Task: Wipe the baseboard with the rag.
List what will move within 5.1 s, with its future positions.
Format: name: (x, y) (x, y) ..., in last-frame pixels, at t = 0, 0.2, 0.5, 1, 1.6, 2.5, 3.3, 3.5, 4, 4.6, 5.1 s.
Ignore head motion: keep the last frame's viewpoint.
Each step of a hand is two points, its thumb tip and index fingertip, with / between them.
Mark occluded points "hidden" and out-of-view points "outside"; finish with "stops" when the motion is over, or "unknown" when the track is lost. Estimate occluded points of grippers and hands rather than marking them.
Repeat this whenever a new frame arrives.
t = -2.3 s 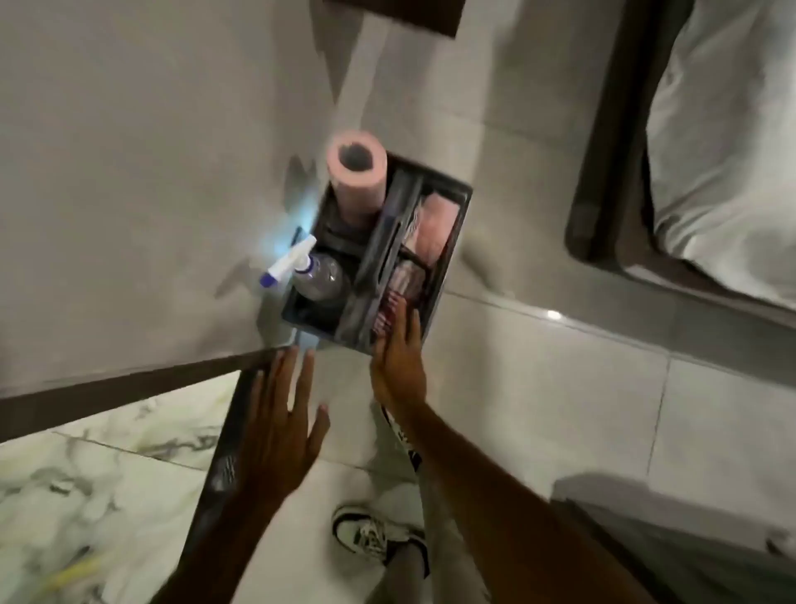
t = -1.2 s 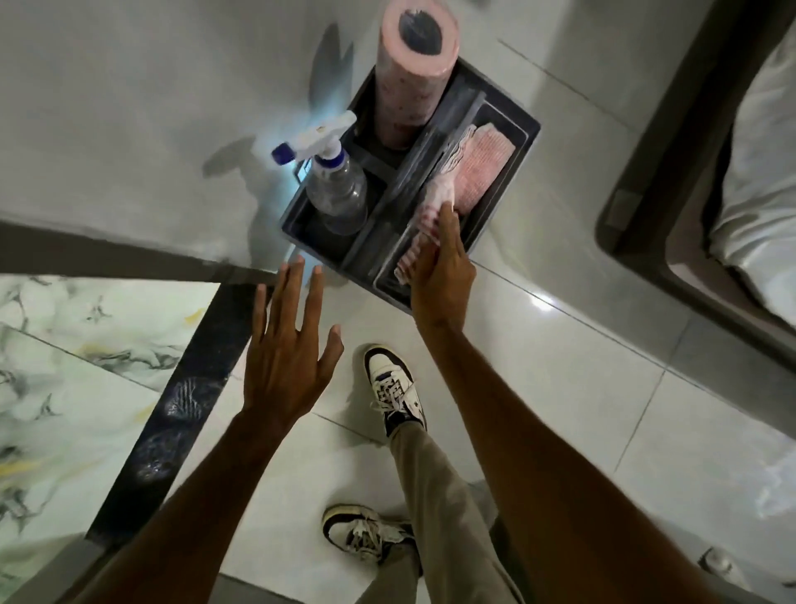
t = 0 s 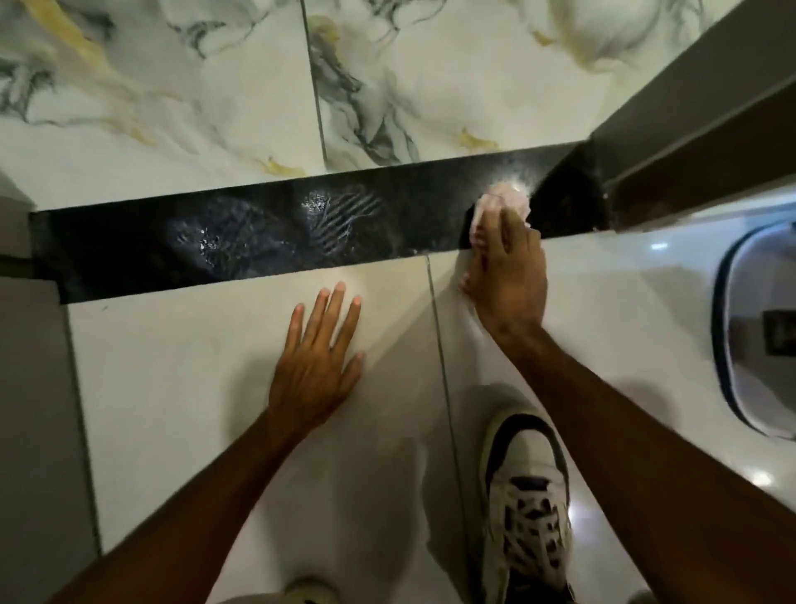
pink and white striped rag: (500, 212) (504, 171) (473, 220) (546, 223) (576, 170) (595, 201) (560, 213) (440, 174) (381, 212) (359, 252) (316, 240)
left hand: (363, 350)/(352, 300) (360, 351)/(350, 300) (362, 342)/(345, 290) (407, 330)/(403, 281) (407, 333)/(404, 283) (406, 332)/(403, 282) (389, 337)/(385, 288) (382, 336)/(376, 287) (328, 362)/(321, 312) (304, 380)/(284, 329) (275, 383)/(256, 336)
right hand: (472, 259)/(495, 208) (465, 210)/(494, 167) (451, 266)/(461, 221) (527, 269)/(538, 214) (545, 199)/(576, 159) (560, 226)/(609, 191) (520, 237)/(561, 205) (420, 211)/(439, 165) (375, 261)/(380, 213) (354, 299)/(356, 252) (314, 286)/(311, 237)

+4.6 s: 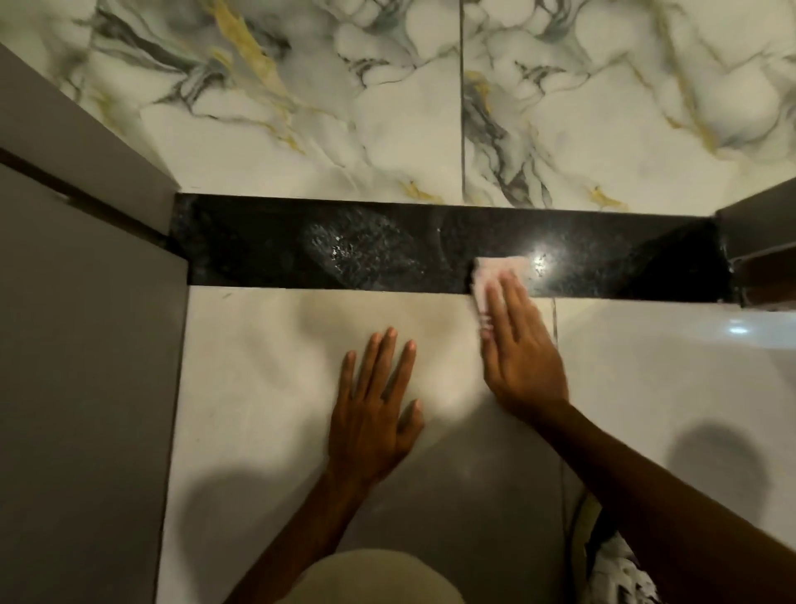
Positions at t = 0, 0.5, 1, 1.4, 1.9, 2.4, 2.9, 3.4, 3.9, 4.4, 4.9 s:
pink and white striped rag: (499, 281) (459, 263) (418, 269) (335, 246) (291, 258) (292, 265) (228, 265) (222, 259) (301, 268) (476, 266) (610, 280)
left hand: (414, 401)/(405, 344) (385, 399)/(375, 347) (368, 392)/(348, 340) (370, 392)/(345, 341) (326, 407)/(292, 360) (313, 387)/(276, 344) (312, 385)/(275, 346) (311, 387)/(273, 346) (311, 387)/(270, 350) (415, 394)/(392, 342) (487, 393)/(473, 337)
right hand: (487, 325)/(497, 280) (449, 307)/(456, 259) (415, 318)/(416, 268) (343, 295)/(333, 246) (309, 305)/(288, 260) (310, 313)/(289, 269) (253, 310)/(229, 265) (253, 305)/(219, 267) (333, 316)/(299, 274) (475, 322)/(473, 266) (592, 323)/(607, 275)

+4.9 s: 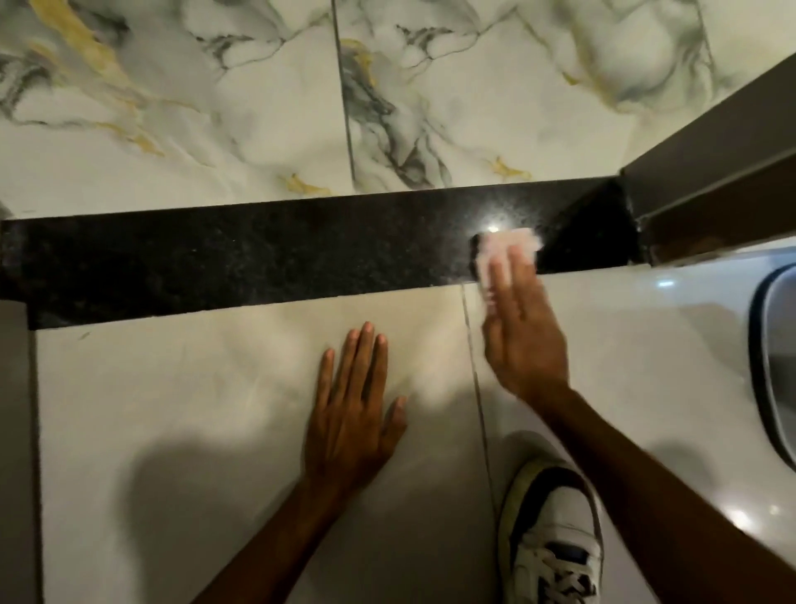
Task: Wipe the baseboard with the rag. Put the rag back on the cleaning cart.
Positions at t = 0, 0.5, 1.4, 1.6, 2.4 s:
pink and white striped rag: (506, 254) (563, 243) hidden hidden outside
left hand: (398, 395)/(376, 338) (421, 384)/(408, 328) unknown
right hand: (496, 302)/(502, 249) (538, 285)/(557, 238) unknown

